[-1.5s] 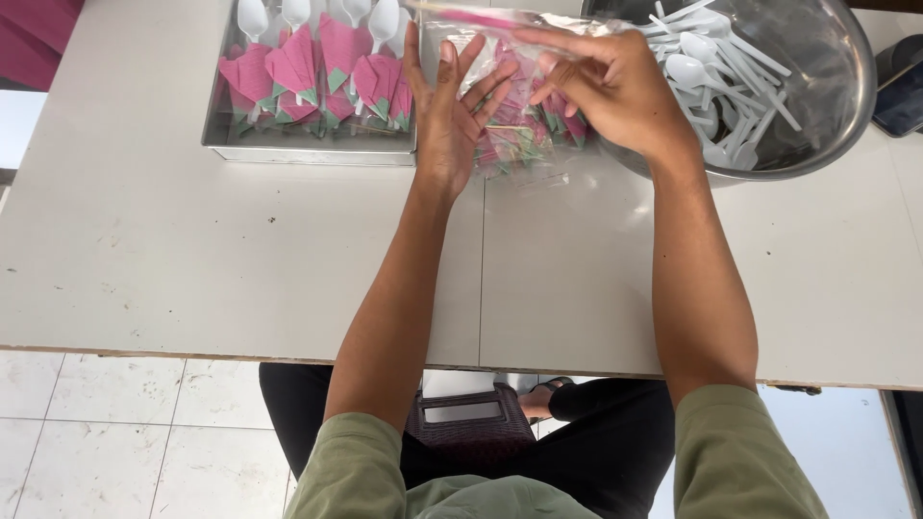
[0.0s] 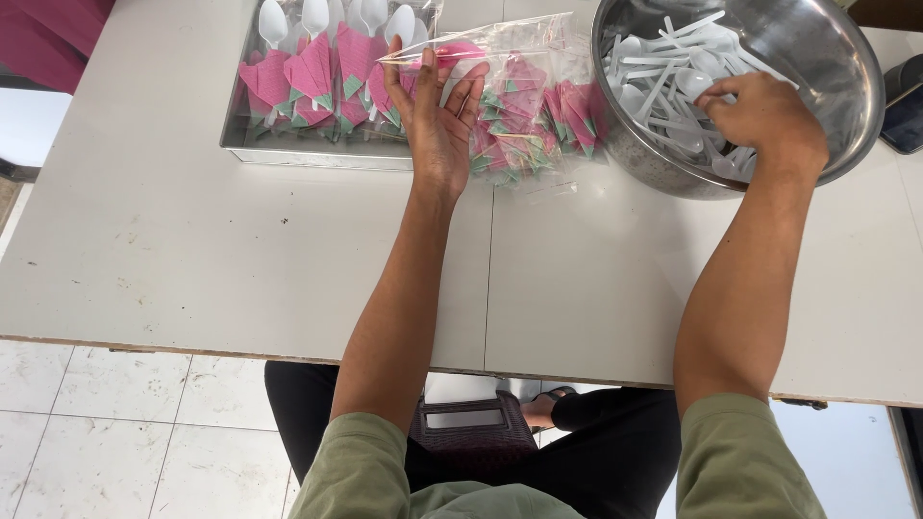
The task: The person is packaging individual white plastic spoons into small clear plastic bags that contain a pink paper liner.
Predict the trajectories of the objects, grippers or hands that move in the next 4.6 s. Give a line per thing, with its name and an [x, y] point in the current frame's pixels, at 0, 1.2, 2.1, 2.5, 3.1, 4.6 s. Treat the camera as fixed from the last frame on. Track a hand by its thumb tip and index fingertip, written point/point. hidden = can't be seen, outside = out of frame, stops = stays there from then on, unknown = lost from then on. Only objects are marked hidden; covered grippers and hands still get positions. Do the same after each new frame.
clear bag with pink paper liner: [476, 46] [495, 55] [508, 54] [512, 60] [525, 54] [361, 62]
white plastic spoon: hidden [688, 16] [575, 43] [541, 78] [543, 49] [356, 37]
left hand: [428, 57]/[400, 38] [447, 63]/[444, 73] [455, 64]/[462, 52] [459, 63]/[471, 60] [470, 68]/[468, 53] [368, 70]/[334, 22]
right hand: [709, 105]/[697, 105] outside [562, 44]/[553, 33] [559, 36]/[532, 23] [573, 38]/[583, 24] [610, 67]/[617, 72]

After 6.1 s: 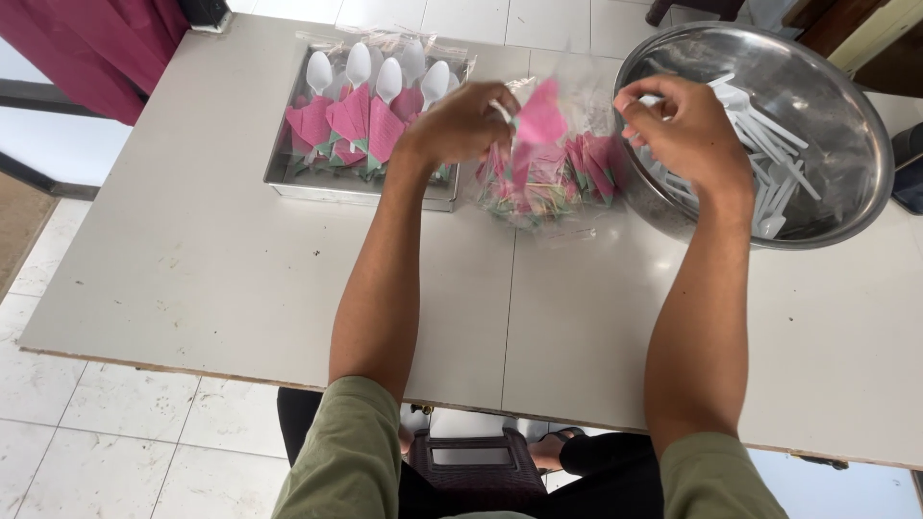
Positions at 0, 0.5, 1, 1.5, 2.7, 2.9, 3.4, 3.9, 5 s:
clear bag with pink paper liner: [545, 104] [528, 146] [546, 107] [566, 119] [566, 120] [590, 136] [564, 176] [556, 132] [586, 98]
left hand: [499, 139]/[517, 123] [467, 159]/[475, 155] [483, 136]/[490, 136] [503, 164]/[525, 133] [572, 63]/[588, 79] [589, 112]/[633, 88] [594, 149]/[569, 152] [586, 107]/[572, 115] [556, 98]/[567, 97]
right hand: [628, 104]/[620, 109] [627, 134]/[623, 124] [622, 88]/[642, 32] [623, 78]/[635, 71] [604, 98]/[619, 95] [603, 120]/[612, 119] [614, 127]/[628, 134] [654, 71]/[640, 54] [644, 86]/[621, 88]

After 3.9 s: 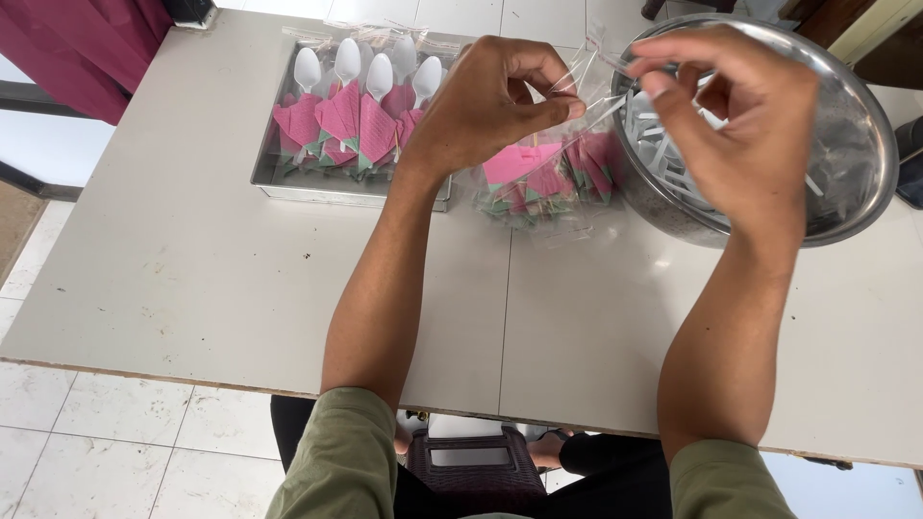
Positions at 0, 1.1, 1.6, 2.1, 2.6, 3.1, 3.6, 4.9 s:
clear bag with pink paper liner: [551, 133] [582, 97] [583, 35] [582, 31] [557, 41] [504, 32] stops
left hand: [582, 106]/[568, 114] [550, 97]/[562, 96] [508, 10]/outside [525, 32]/outside [518, 25]/outside [470, 14]/[451, 8] [474, 13]/[454, 2] [468, 15]/[465, 15]
right hand: [654, 68]/[638, 50] [643, 83]/[619, 85] [636, 90]/[599, 42] [590, 97]/[567, 56] [594, 98]/[574, 50] [679, 115]/[659, 125] [677, 164]/[652, 165] [757, 42]/[799, 38]

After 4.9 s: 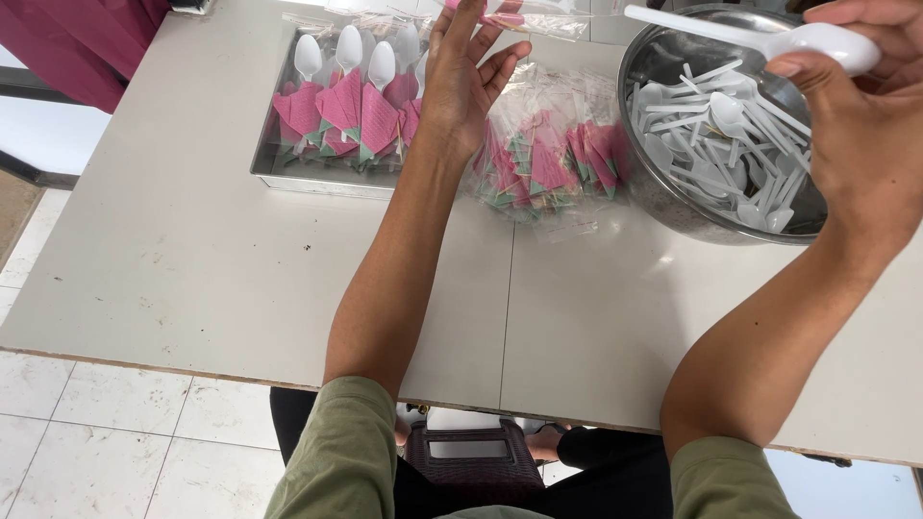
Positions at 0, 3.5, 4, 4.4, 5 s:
clear bag with pink paper liner: [516, 17] hidden [571, 103] [598, 100] [604, 119]
white plastic spoon: [753, 37] hidden [575, 67] [585, 80] [593, 95]
left hand: outside [398, 30]/[355, 48] [524, 126]/[550, 137] [592, 56]/[581, 44] [589, 27]/[558, 57]
right hand: [773, 31]/[818, 26] [657, 40]/[654, 36] [651, 21]/[656, 3] [629, 42]/[645, 41] [619, 56]/[630, 56]

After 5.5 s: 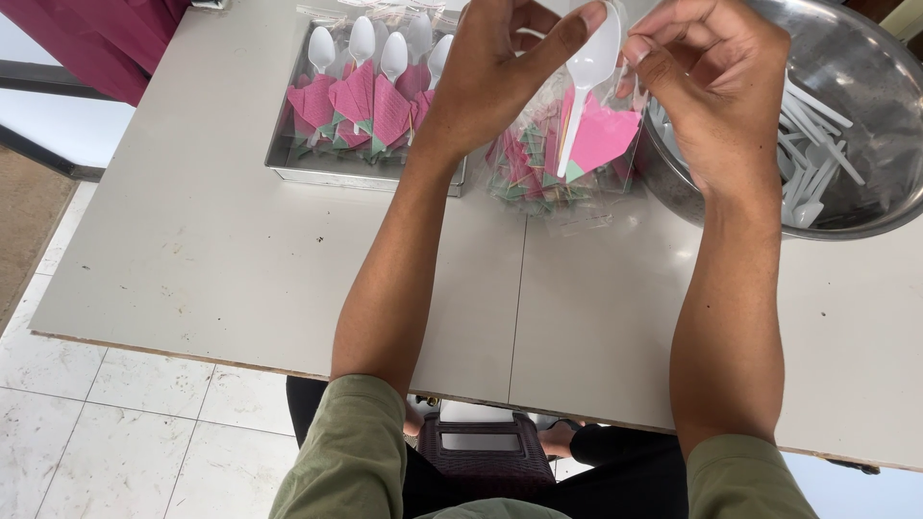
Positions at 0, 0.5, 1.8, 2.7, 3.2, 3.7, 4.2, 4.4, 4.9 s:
clear bag with pink paper liner: [597, 104] [459, 60] [413, 88] stops
white plastic spoon: [583, 87] [450, 36] [408, 90] stops
clear bag with pink paper liner: hidden hidden [554, 99] [591, 68] [588, 73] [595, 109] [591, 67] [594, 66] [591, 59]
left hand: [598, 10]/outside [448, 26]/[440, 6] [535, 50]/[546, 62] [599, 48]/[584, 60] [568, 5]/[590, 70] [594, 119]/[591, 124] [608, 84]/[574, 79] [610, 83]/[569, 73] [571, 70]/[572, 72]
right hand: [627, 41]/[637, 39] [697, 2]/outside [565, 107]/[595, 58] [635, 16]/outside [627, 42]/[652, 59] [624, 65]/[640, 93] [672, 36]/[649, 24] [627, 52]/[627, 8] [636, 47]/[632, 56]

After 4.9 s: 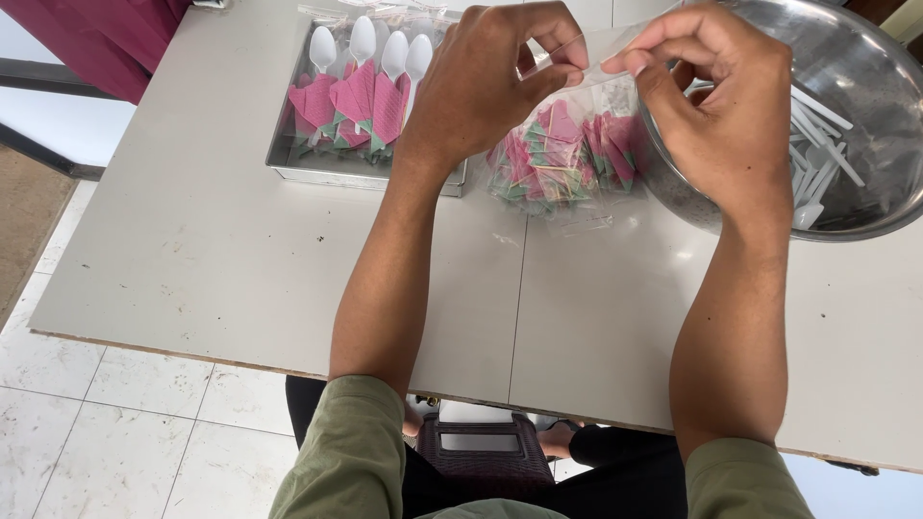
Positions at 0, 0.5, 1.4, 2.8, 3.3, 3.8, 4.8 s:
clear bag with pink paper liner: [594, 61] [580, 45] [580, 18] hidden hidden hidden [489, 37]
left hand: [575, 71]/[576, 73] [524, 50]/[521, 45] outside [490, 4]/[503, 1] unknown
right hand: [639, 49]/[636, 57] [663, 46]/[642, 32] [625, 74]/[601, 23] [793, 160]/[745, 136] [787, 153]/[738, 132] [754, 126]/[737, 91] [737, 9]/[770, 43]

